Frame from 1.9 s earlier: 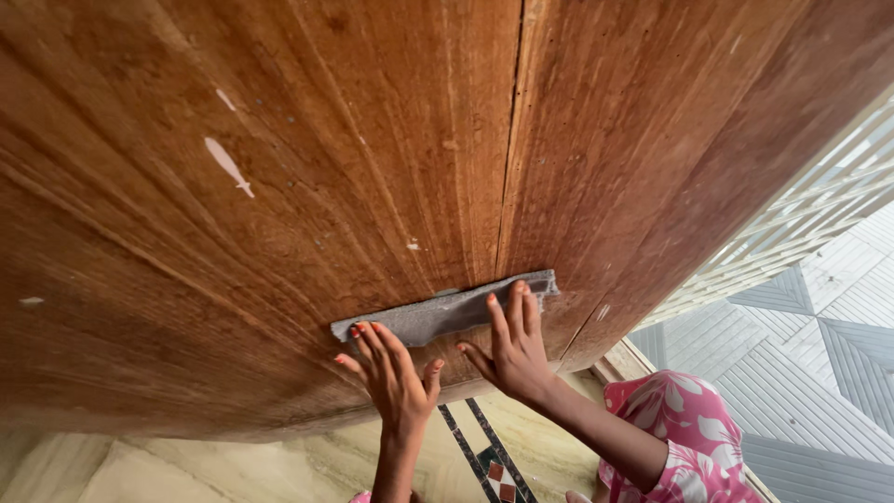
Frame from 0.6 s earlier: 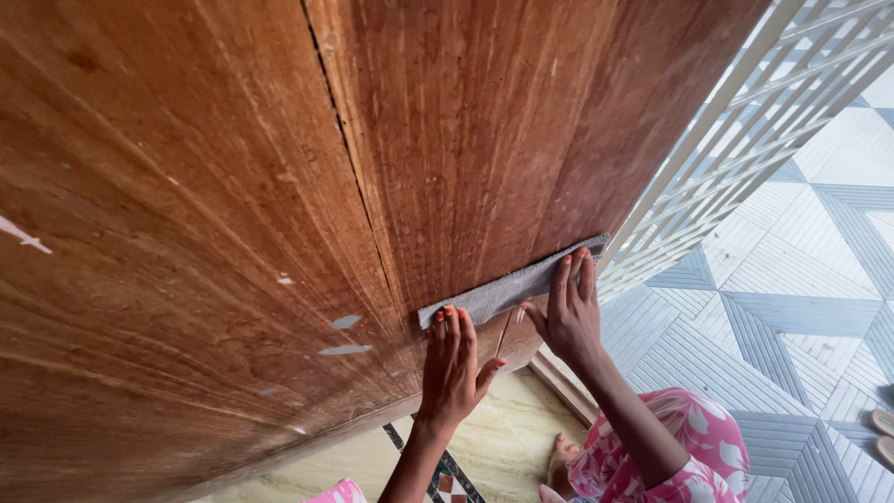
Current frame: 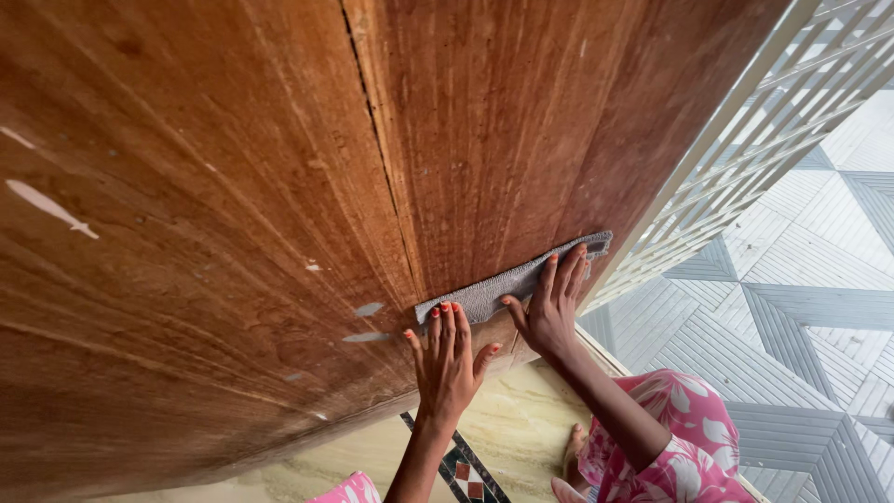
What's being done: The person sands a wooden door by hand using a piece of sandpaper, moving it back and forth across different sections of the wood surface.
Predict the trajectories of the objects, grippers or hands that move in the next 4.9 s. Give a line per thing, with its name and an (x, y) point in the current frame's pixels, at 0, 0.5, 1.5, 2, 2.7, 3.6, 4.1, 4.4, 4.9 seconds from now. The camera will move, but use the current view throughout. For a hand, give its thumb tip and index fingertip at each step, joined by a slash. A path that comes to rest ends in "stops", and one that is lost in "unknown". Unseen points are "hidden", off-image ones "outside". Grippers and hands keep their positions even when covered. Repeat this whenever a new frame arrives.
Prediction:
gray cloth-like sanding strip: (513, 284) (414, 315) (437, 317) (527, 290) (439, 313) (396, 330) (398, 342) (394, 340) (410, 362)
left hand: (497, 347)/(456, 305) (404, 364)/(349, 337) (422, 348)/(362, 333) (500, 341)/(499, 309) (412, 346)/(394, 322) (321, 352)/(284, 355) (322, 353)/(303, 357) (313, 359)/(297, 366) (329, 385)/(322, 394)
right hand: (501, 297)/(554, 256) (418, 343)/(458, 291) (457, 354)/(484, 294) (537, 310)/(580, 263) (460, 342)/(487, 295) (486, 293)/(504, 278) (483, 294)/(493, 286) (481, 295)/(487, 285) (502, 311)/(502, 300)

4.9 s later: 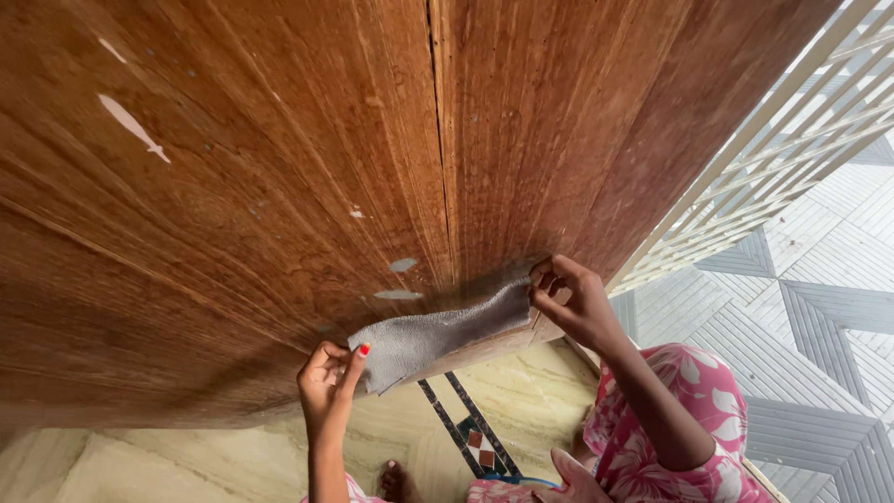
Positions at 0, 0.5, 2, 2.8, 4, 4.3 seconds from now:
gray cloth-like sanding strip: (440, 334) (449, 334) (453, 320) (454, 315) (486, 319) (490, 322)
left hand: (360, 350)/(353, 358) (370, 362)/(359, 368) (393, 359)/(384, 329) (383, 347)/(375, 336) (420, 359)/(420, 356) (433, 359)/(435, 353)
right hand: (536, 291)/(536, 281) (531, 307)/(525, 305) (528, 296)/(517, 278) (535, 289)/(531, 275) (529, 326)/(508, 278) (538, 330)/(505, 281)

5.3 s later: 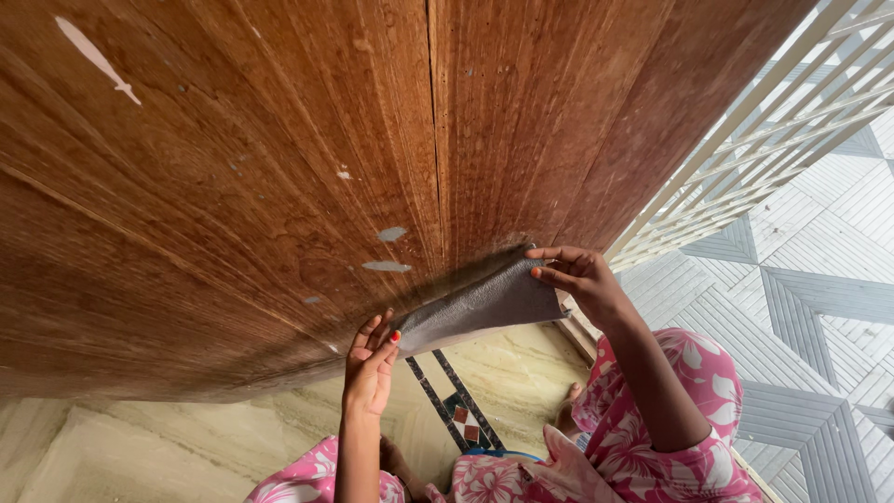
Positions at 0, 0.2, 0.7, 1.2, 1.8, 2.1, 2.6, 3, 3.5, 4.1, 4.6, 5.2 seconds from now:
gray cloth-like sanding strip: (482, 303) (468, 296) (457, 291) (456, 270) (464, 250) (464, 235) (463, 203) (471, 213) (472, 206) (460, 217) (573, 210) (553, 208)
left hand: (392, 342)/(380, 319) (388, 341)/(373, 317) (367, 323)/(361, 305) (347, 297)/(344, 276) (357, 282)/(363, 255) (385, 272)/(364, 223) (391, 226)/(364, 201) (407, 240)/(417, 231) (466, 240)/(467, 208) (459, 243)/(420, 210) (557, 261)/(543, 207) (534, 263)/(512, 211)
right hand: (542, 273)/(531, 255) (543, 273)/(532, 252) (541, 273)/(530, 253) (561, 231)/(557, 207) (576, 211)/(559, 208) (545, 235)/(548, 166) (551, 189)/(568, 145) (551, 193)/(564, 186) (481, 229)/(535, 180) (475, 245)/(513, 190) (568, 227)/(647, 172) (552, 222)/(626, 173)

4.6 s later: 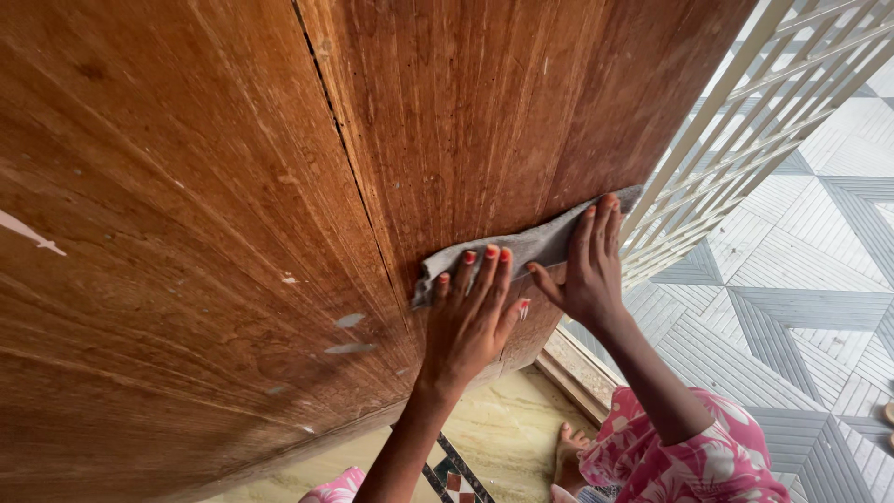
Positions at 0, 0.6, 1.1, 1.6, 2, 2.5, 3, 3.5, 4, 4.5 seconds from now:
gray cloth-like sanding strip: (528, 250) (509, 251) (396, 284) (296, 333) (393, 307) (511, 270) (536, 266) (446, 293) (316, 345) (352, 333)
left hand: (520, 302)/(497, 253) (499, 307)/(469, 260) (395, 336)/(335, 300) (310, 356)/(241, 346) (390, 324)/(345, 310) (500, 317)/(492, 281) (524, 331)/(521, 282) (437, 346)/(404, 312) (322, 383)/(257, 363) (375, 355)/(313, 338)
right hand: (528, 265)/(592, 207) (511, 263)/(572, 211) (408, 305)/(458, 245) (366, 382)/(348, 324) (437, 336)/(452, 278) (537, 291)/(571, 242) (537, 283)/(591, 245) (451, 313)/(501, 267) (377, 379)/(381, 319) (417, 366)/(425, 307)

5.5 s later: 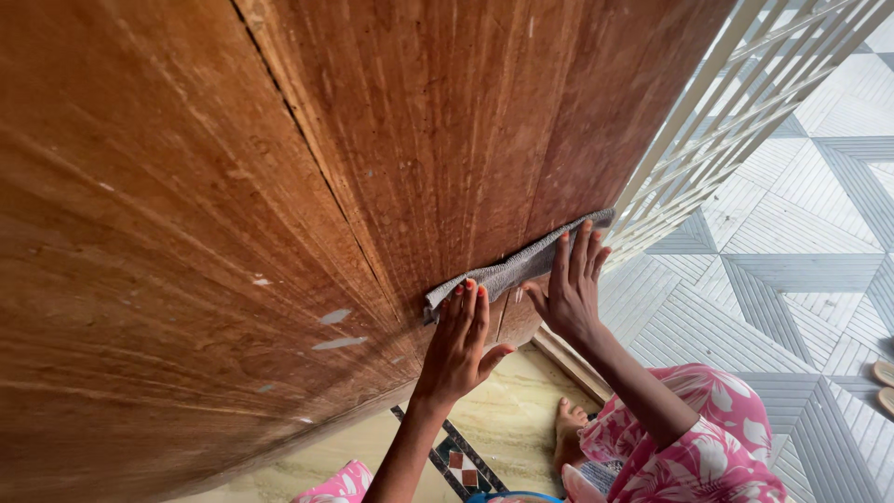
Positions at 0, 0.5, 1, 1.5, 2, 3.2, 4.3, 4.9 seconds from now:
gray cloth-like sanding strip: (520, 267) (444, 294) (319, 336) (317, 342) (466, 289) (390, 307) (417, 305) (523, 262)
left hand: (512, 349)/(479, 289) (431, 343)/(397, 311) (321, 371)/(273, 348) (334, 355)/(271, 348) (461, 336)/(415, 302) (389, 359)/(337, 330) (425, 328)/(360, 320) (512, 319)/(481, 281)
right hand: (521, 283)/(569, 236) (447, 310)/(491, 261) (362, 378)/(375, 306) (380, 375)/(386, 314) (498, 305)/(525, 258) (402, 336)/(439, 279) (454, 343)/(484, 282) (535, 271)/(589, 221)

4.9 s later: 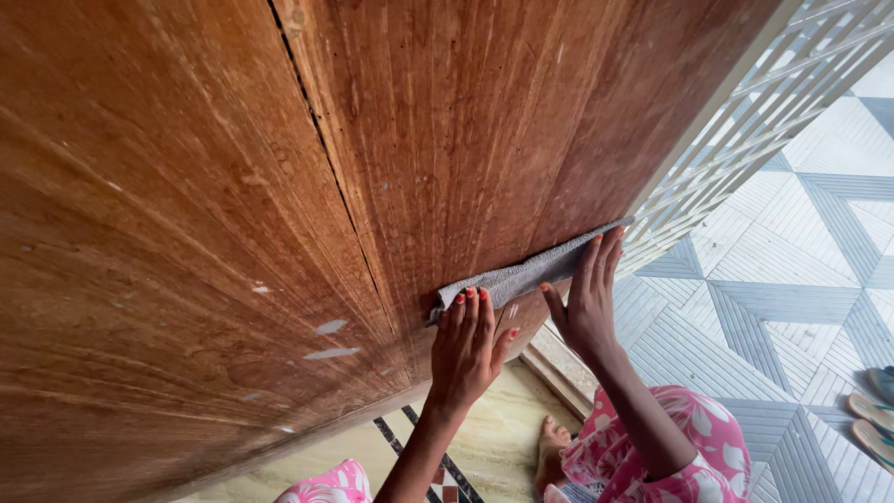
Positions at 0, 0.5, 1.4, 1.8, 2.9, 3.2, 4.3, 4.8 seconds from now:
gray cloth-like sanding strip: (527, 274) (448, 294) (277, 360) (350, 330) (480, 281) (420, 296) (373, 315) (528, 264)
left hand: (512, 331)/(483, 291) (426, 335)/(388, 309) (313, 354)/(228, 360) (380, 332)/(302, 339) (486, 346)/(442, 295) (433, 348)/(377, 306) (400, 340)/(310, 325) (512, 368)/(467, 286)
right hand: (538, 284)/(596, 237) (464, 309)/(522, 258) (353, 404)/(360, 326) (423, 368)/(438, 303) (479, 294)/(547, 245) (433, 319)/(491, 262) (451, 357)/(478, 277) (568, 275)/(631, 224)

